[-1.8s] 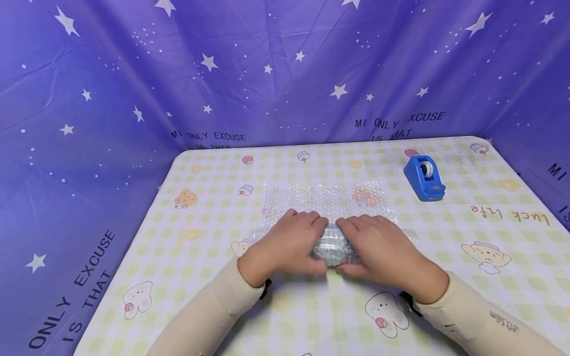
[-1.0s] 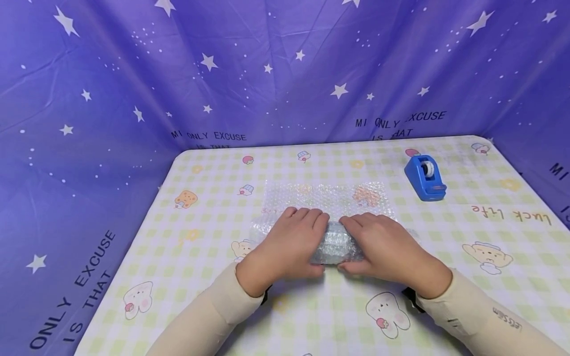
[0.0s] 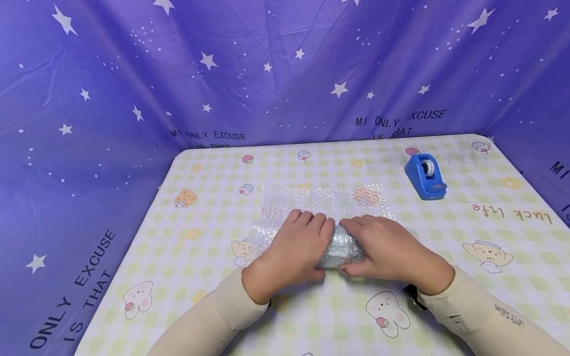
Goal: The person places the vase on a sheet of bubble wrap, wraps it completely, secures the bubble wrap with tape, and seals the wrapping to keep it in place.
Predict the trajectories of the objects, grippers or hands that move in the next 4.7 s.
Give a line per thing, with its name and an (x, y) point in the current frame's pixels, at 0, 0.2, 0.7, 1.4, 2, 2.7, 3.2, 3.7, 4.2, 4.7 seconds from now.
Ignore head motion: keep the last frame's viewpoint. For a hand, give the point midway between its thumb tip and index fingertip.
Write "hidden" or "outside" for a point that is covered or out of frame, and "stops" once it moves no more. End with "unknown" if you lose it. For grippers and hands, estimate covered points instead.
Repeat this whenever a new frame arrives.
left hand: (333, 250) (331, 250) (332, 249) (332, 248) (331, 247) (329, 247) (330, 247) (330, 245) (330, 245) (331, 235)

